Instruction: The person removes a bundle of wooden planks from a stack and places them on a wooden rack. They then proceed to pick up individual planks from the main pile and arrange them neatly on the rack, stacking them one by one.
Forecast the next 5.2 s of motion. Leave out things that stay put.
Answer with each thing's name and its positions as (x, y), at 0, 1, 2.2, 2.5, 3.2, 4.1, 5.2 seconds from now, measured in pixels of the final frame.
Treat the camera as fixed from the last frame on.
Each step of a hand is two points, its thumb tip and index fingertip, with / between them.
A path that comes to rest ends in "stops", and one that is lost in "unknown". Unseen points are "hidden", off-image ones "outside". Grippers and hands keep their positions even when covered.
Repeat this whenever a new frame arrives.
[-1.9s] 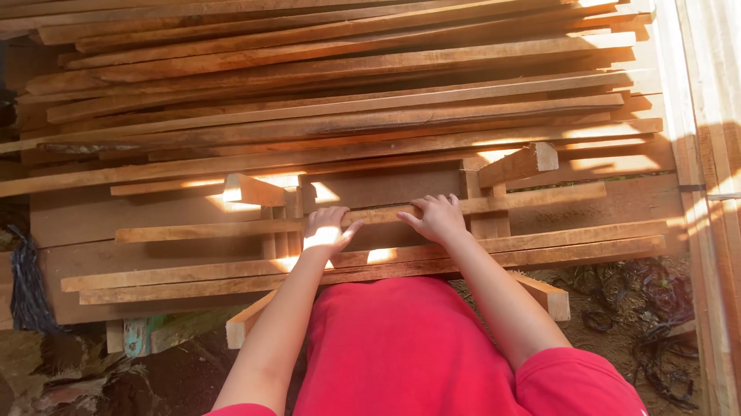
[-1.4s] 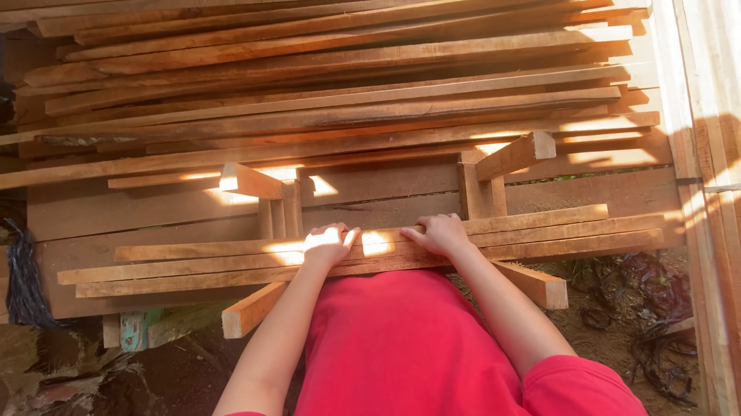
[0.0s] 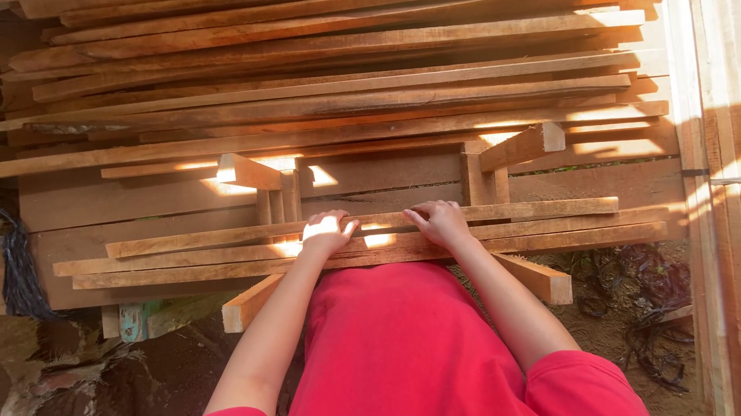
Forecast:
tapered light wooden plank: (333, 47) (333, 47) (333, 47) (333, 47) (333, 47) (346, 50) (359, 185)
left hand: (356, 221)/(348, 215) (360, 231)/(348, 221) (365, 240)/(347, 218) (361, 205)/(348, 213) (305, 29)/outside (314, 55)/(294, 65) (342, 202)/(331, 187)
right hand: (410, 214)/(414, 211) (403, 226)/(420, 214) (402, 227)/(409, 214) (394, 182)/(397, 178) (399, 1)/outside (408, 53)/(425, 31) (422, 193)/(426, 169)

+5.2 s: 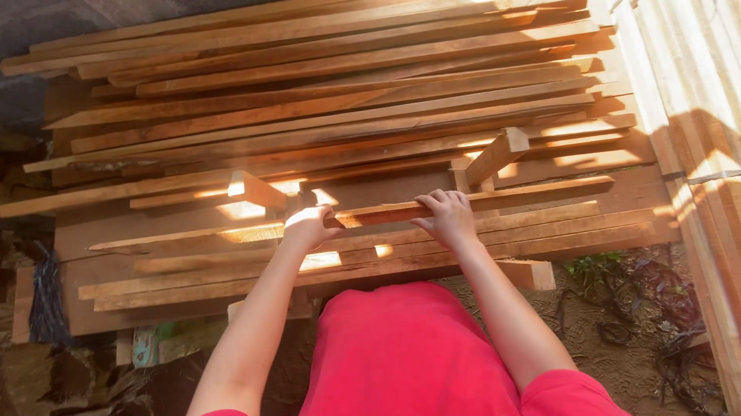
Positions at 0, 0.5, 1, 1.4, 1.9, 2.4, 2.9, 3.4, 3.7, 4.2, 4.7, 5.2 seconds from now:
tapered light wooden plank: (357, 216) (365, 211) (366, 236) (366, 254) (369, 288) (360, 285) (360, 284) (364, 279) (361, 279) (368, 277) stops
left hand: (341, 233)/(330, 219) (351, 219)/(341, 209) (353, 237)/(341, 237) (356, 264)/(340, 251) (361, 300)/(345, 283) (351, 297)/(347, 279) (355, 298)/(350, 278) (355, 293)/(350, 273) (351, 293)/(350, 273) (360, 287)/(353, 274) (366, 294)/(359, 279) (365, 295)/(365, 274)
right hand: (416, 222)/(418, 200) (410, 213)/(424, 202) (409, 230)/(426, 228) (412, 254)/(429, 235) (418, 290)/(433, 273) (432, 289)/(432, 273) (426, 290)/(429, 270) (418, 285)/(421, 263) (422, 284)/(422, 265) (419, 284)/(422, 261) (412, 289)/(422, 272) (418, 288)/(416, 268)

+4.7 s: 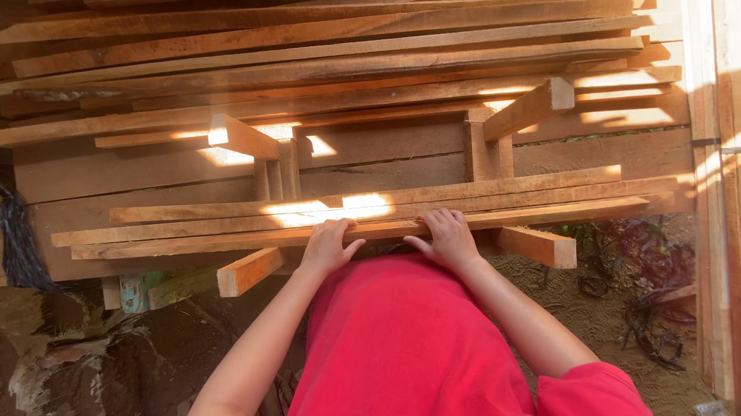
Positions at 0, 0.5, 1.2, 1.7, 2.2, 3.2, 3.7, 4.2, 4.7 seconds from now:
reddish-brown wooden plank: (326, 30) (326, 30) (326, 30) (326, 30) (325, 35) (368, 55) (375, 135) (389, 155) (374, 163)
left hand: (360, 242)/(352, 227) (360, 244)/(360, 222) (341, 192)/(328, 203) (337, 90)/(328, 93) (326, 49)/(305, 31) (303, 72)/(288, 77) (337, 147)/(319, 152) (347, 170)/(338, 156) (350, 162)/(339, 162)
right hand: (409, 238)/(421, 220) (416, 237)/(414, 216) (408, 197)/(417, 189) (399, 69)/(411, 45) (377, 45)/(396, 16) (470, 56)/(476, 28) (421, 148)/(427, 127) (410, 167)/(408, 146) (393, 160)/(407, 155)

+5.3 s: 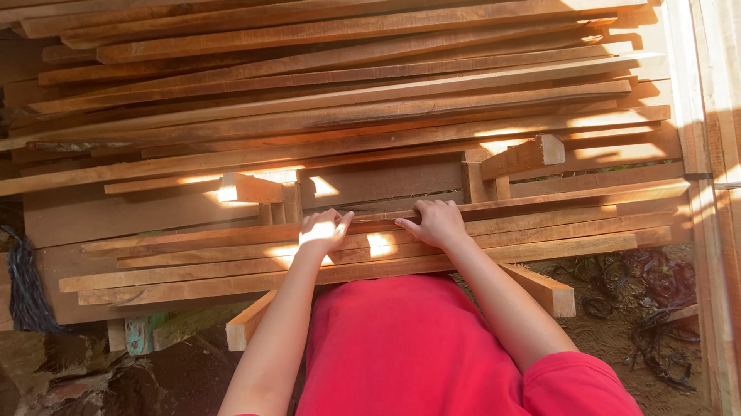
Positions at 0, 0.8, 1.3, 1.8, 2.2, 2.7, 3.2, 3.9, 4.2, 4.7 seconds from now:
reddish-brown wooden plank: (382, 222) (387, 250) (390, 252) (388, 260) (388, 257) stops
dark-streaked wooden plank: (331, 118) (331, 118) (331, 118) (331, 118) (331, 118) (331, 118) (331, 118) (345, 121) (350, 110) (374, 197)
left hand: (351, 215)/(338, 227) (357, 260)/(351, 248) (363, 269)/(361, 254) (372, 273)/(361, 256) (368, 286)/(362, 250) (344, 243)/(332, 237) (349, 204)/(341, 209) (300, 141)/(288, 124) (303, 126)/(290, 110) (301, 217)/(292, 206)
right hand: (400, 221)/(416, 213) (408, 259)/(416, 242) (408, 265)/(409, 247) (408, 283)/(408, 249) (406, 283)/(407, 246) (404, 249)/(413, 228) (406, 187)/(415, 171) (412, 129)/(412, 107) (415, 117)/(421, 89) (440, 204)/(458, 185)

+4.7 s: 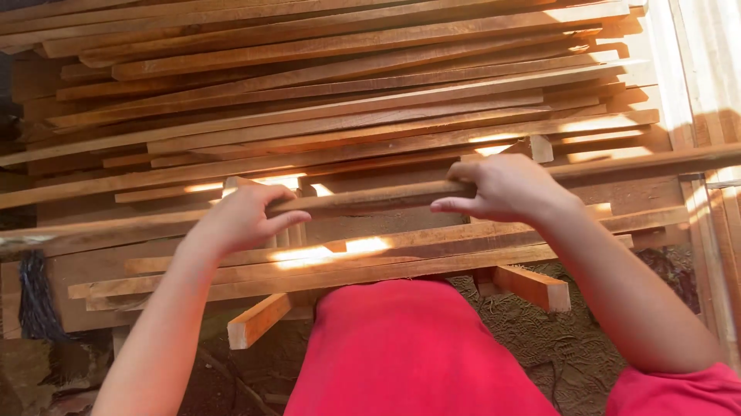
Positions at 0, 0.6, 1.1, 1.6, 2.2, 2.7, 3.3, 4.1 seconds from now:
dark-streaked wooden plank: (373, 200) (369, 204) (363, 209) (371, 233) (375, 246) stops
left hand: (304, 218)/(296, 209) (327, 221)/(321, 205) (346, 220)/(331, 206) (349, 235)/(340, 230) (353, 247)/(346, 241) (360, 242)/(346, 243) (361, 242)/(350, 242) (365, 250)/(351, 241)
right hand: (435, 205)/(452, 188) (424, 212)/(429, 194) (403, 213)/(409, 196) (408, 230)/(420, 222) (407, 243)/(417, 233) stops

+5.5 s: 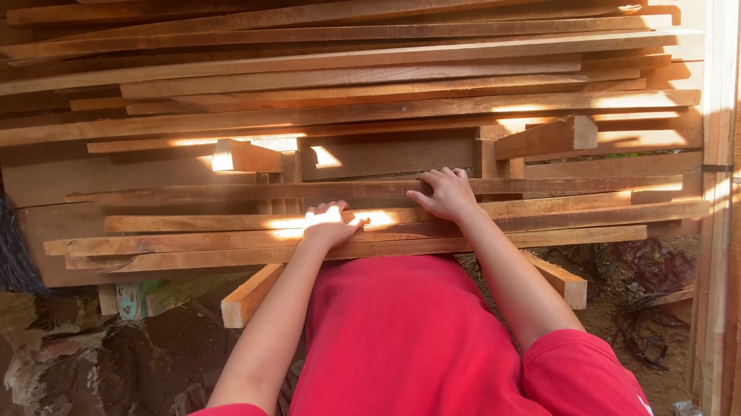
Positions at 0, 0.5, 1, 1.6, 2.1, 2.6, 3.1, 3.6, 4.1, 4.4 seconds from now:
short light wooden plank: (368, 217) (367, 215) (363, 199) (368, 174) (366, 175) (366, 175) (366, 175) (370, 196) (372, 215) (374, 215)
dark-streaked wooden plank: (375, 190) (377, 190) (377, 190) (377, 190) (375, 191) (373, 205) (376, 215) (376, 222) stops
left hand: (362, 218)/(347, 211) (363, 216)/(349, 205) (362, 200)/(350, 192) (355, 192)/(349, 184) (362, 207)/(353, 184) (362, 210)/(351, 195) (357, 204)/(350, 203) (357, 205)/(349, 190) (357, 224)/(348, 211) (366, 230)/(353, 209)
right hand: (412, 194)/(420, 181) (407, 205)/(414, 203) (401, 197)/(409, 189) (402, 178)/(407, 178) (405, 206)/(412, 183) (397, 209)/(408, 192) (401, 202)/(406, 184) (418, 206)/(423, 187) (412, 220)/(417, 202) (409, 222)/(417, 203)

